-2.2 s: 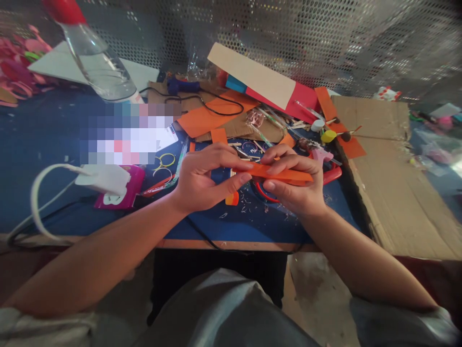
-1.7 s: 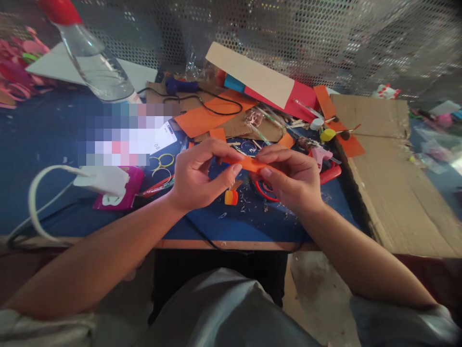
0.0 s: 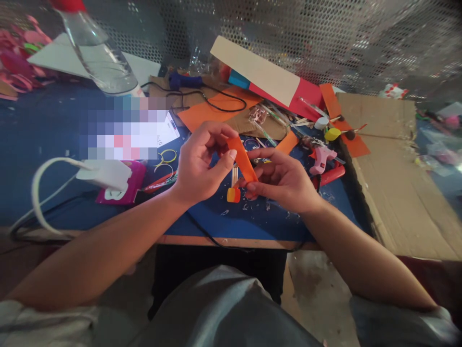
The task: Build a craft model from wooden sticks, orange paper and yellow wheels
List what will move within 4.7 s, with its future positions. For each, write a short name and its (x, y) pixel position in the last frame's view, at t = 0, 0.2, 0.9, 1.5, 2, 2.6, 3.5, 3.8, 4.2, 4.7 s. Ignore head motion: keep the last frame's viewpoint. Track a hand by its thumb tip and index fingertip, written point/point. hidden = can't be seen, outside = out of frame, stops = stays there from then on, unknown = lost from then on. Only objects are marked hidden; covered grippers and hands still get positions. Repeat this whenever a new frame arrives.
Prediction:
long orange paper strip: (243, 161) (243, 161) (255, 179) (255, 179) (253, 186) (252, 176) (252, 175) (251, 173) (254, 181) (250, 170)
left hand: (242, 154)/(236, 139) (242, 155)/(235, 136) (256, 178)/(252, 151) (253, 179)/(253, 155) (256, 168)/(248, 173) (253, 164)/(249, 147) (254, 174)/(261, 152) (252, 171)/(257, 154) (253, 169)/(257, 172) (249, 159)/(253, 160)
right hand: (244, 190)/(244, 158) (244, 191)/(242, 158) (246, 185)/(252, 177) (248, 179)/(253, 175) (242, 179)/(250, 180) (249, 170)/(252, 178) (246, 176)/(252, 173) (247, 174)/(252, 176) (246, 173)/(252, 177) (249, 173)/(256, 175)

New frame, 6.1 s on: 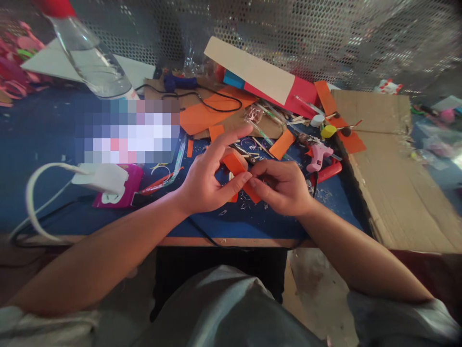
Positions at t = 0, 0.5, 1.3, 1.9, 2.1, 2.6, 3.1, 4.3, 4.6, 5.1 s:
long orange paper strip: (240, 173) (245, 179) (239, 174) (236, 157) (240, 156) (259, 151) (261, 151) (243, 171) (239, 175) (243, 160)
left hand: (251, 181)/(253, 128) (248, 167)/(247, 127) (259, 187)/(251, 182) (217, 128)/(227, 142) (221, 128)/(226, 143) (246, 154)/(233, 154) (254, 172)/(243, 169) (233, 162)/(237, 161) (229, 163)/(236, 159) (228, 172)/(232, 155)
right hand: (246, 180)/(251, 189) (248, 178)/(253, 187) (243, 180)/(250, 191) (253, 167)/(253, 178) (260, 161)/(260, 174) (280, 144)/(278, 145) (265, 151)/(263, 151) (241, 170)/(241, 169) (242, 173)/(235, 171) (246, 168)/(238, 161)

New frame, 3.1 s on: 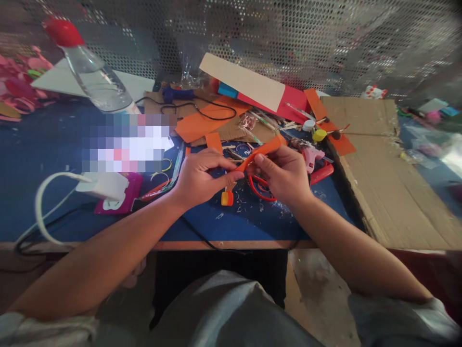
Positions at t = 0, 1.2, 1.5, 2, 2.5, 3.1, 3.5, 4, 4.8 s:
long orange paper strip: (253, 156) (238, 175) (234, 180) (238, 165) (250, 154) (235, 169) (234, 174) (233, 175) (235, 178)
left hand: (247, 176)/(237, 174) (229, 167)/(233, 166) (225, 168)/(231, 164) (224, 177)/(228, 160) (225, 180)/(232, 156) (228, 185)/(234, 156) (225, 186)/(237, 162) (226, 182)/(235, 161) (228, 179)/(235, 158)
right hand: (255, 156)/(255, 156) (236, 174)/(236, 173) (237, 177)/(230, 175) (240, 172)/(233, 166) (248, 161)/(247, 159) (241, 180)/(233, 181) (242, 183)/(231, 185) (243, 183)/(231, 185) (240, 181)/(235, 183)

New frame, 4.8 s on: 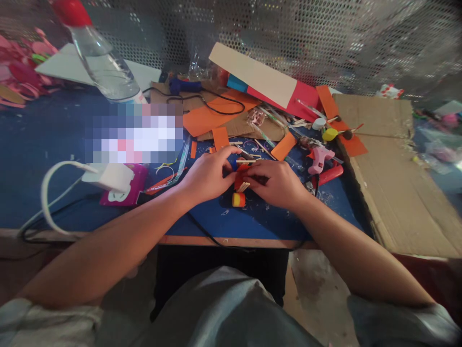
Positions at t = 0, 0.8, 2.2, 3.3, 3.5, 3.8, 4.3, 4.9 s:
long orange paper strip: (241, 174) (242, 174) (241, 174) (233, 171) (233, 163) (243, 165) (256, 155) (258, 158)
left hand: (235, 175)/(242, 153) (234, 172)/(243, 153) (233, 172)/(243, 154) (229, 167)/(230, 161) (231, 158)/(227, 151) (240, 160)/(233, 152) (233, 165)/(239, 148) (237, 179)/(253, 161)
right hand: (246, 178)/(241, 180) (242, 180)/(242, 181) (249, 189)/(243, 190) (253, 184)/(243, 185) (254, 180)/(244, 179) (255, 171)/(248, 182) (249, 165)/(259, 175) (247, 173)/(250, 175)

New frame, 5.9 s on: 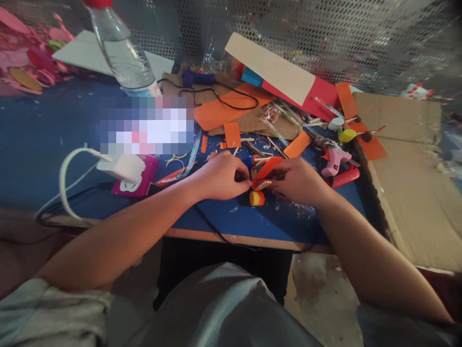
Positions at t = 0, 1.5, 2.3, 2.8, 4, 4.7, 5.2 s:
long orange paper strip: (265, 171) (261, 168) (260, 170) (257, 173) stops

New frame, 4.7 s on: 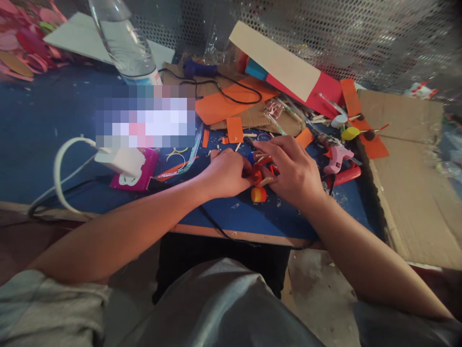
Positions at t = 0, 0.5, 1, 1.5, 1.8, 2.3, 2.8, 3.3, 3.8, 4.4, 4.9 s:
left hand: (255, 178)/(248, 182) (257, 178)/(245, 185) (254, 178)/(244, 178) (256, 180)/(246, 176) (256, 178)/(248, 178) (258, 178)/(254, 173) (257, 180)/(253, 172) (259, 179)/(253, 175) (258, 179)/(255, 172) stops
right hand: (267, 164)/(253, 143) (266, 162)/(248, 144) (266, 162)/(256, 142) (271, 159)/(270, 161) (273, 162)/(267, 166) (275, 161)/(270, 164) (275, 161)/(272, 163) (275, 162)/(270, 164) (272, 160)/(269, 162) (273, 157)/(267, 161) (271, 156)/(264, 160)

